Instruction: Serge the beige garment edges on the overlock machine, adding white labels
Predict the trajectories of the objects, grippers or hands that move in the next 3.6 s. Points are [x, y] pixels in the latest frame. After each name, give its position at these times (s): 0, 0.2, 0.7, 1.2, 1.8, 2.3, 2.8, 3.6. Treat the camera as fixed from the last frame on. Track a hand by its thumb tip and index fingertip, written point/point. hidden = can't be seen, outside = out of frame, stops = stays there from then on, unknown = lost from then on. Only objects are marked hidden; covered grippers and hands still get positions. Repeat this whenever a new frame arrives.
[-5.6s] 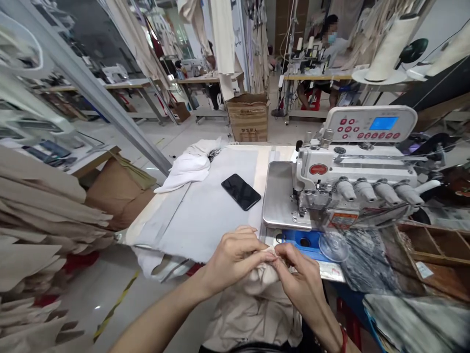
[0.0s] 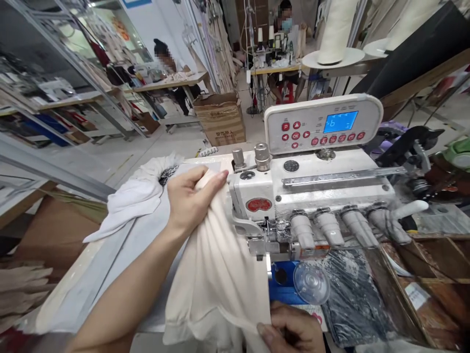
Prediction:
beige garment: [219, 275] [221, 276] [227, 283] [231, 297] [197, 331] [187, 296] [203, 304] [197, 283]
left hand: [225, 171]/[209, 190] [231, 155]/[226, 168] [237, 301]/[255, 289] [238, 288]/[238, 259] [210, 251]/[218, 243] [215, 291]/[209, 263] [182, 228]/[179, 225] [250, 289]/[259, 280]
right hand: [262, 314]/[256, 333] [261, 293]/[257, 314] [267, 304]/[257, 304] [261, 307]/[260, 330] [251, 322]/outside [254, 332]/outside outside [246, 285]/[239, 314]

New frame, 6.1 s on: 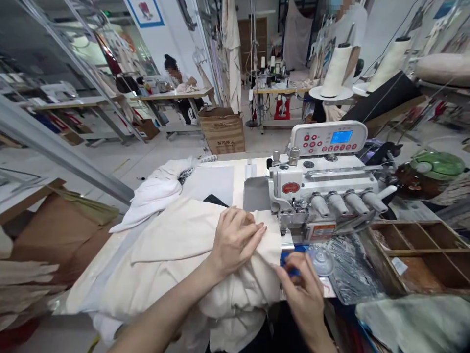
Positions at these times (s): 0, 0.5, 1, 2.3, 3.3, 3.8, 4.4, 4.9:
beige garment: [197, 260] [201, 263] [199, 271] [218, 258] [202, 264] [194, 266] stops
left hand: [262, 229]/[263, 231] [274, 254]/[287, 244] [278, 252]/[289, 244] [274, 228]/[270, 226] [158, 241]/[173, 227] unknown
right hand: [280, 265]/[285, 271] [290, 251]/[286, 265] [296, 245]/[293, 263] [284, 272]/[288, 297] unknown

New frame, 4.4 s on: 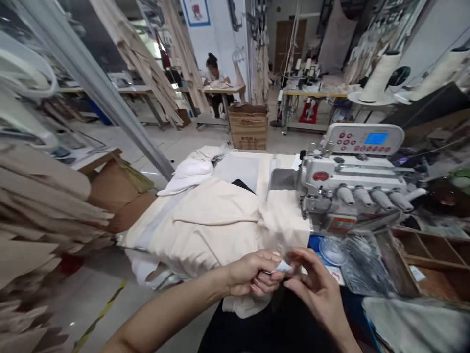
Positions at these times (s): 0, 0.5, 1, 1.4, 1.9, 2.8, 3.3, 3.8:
beige garment: [220, 227] [220, 227] [220, 227] [220, 227] [220, 227] [240, 219] [237, 225] [239, 240]
small white label: [283, 267] [284, 267] [291, 275] [288, 277] [294, 266] [306, 220] hidden hidden
left hand: [293, 267]/[273, 277] [289, 285]/[290, 274] [293, 277]/[294, 273] [291, 276]/[285, 253] [294, 263]/[284, 262] [301, 216]/[296, 208] [292, 216]/[293, 211] [249, 241]/[246, 242]
right hand: [291, 275]/[289, 258] [296, 286]/[288, 281] [295, 277]/[299, 274] [300, 278]/[295, 279] [305, 272]/[302, 277] [308, 234]/[307, 223] [294, 269]/[284, 269] [295, 328]/[301, 318]

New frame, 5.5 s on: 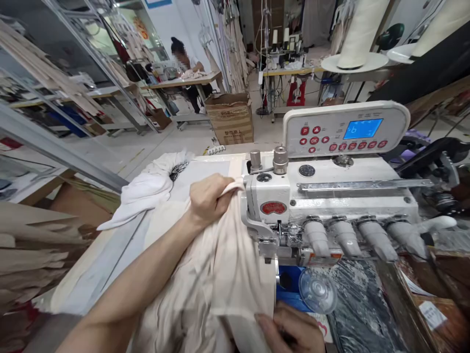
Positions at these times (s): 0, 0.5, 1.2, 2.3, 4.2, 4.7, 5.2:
beige garment: [209, 275] [202, 279] [196, 278] [201, 269] [214, 277] [208, 257] [194, 234]
right hand: [260, 311]/[260, 333] [256, 313]/outside [254, 307]/[250, 328] outside unknown

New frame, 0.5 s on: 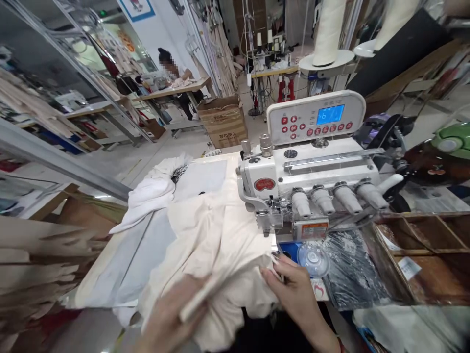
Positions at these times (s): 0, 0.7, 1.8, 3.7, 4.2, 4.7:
beige garment: [213, 255] [207, 257] [209, 256] [221, 261] [213, 238] [202, 219]
right hand: [260, 275]/[279, 307] [258, 270]/[257, 287] [238, 321]/[240, 326] unknown

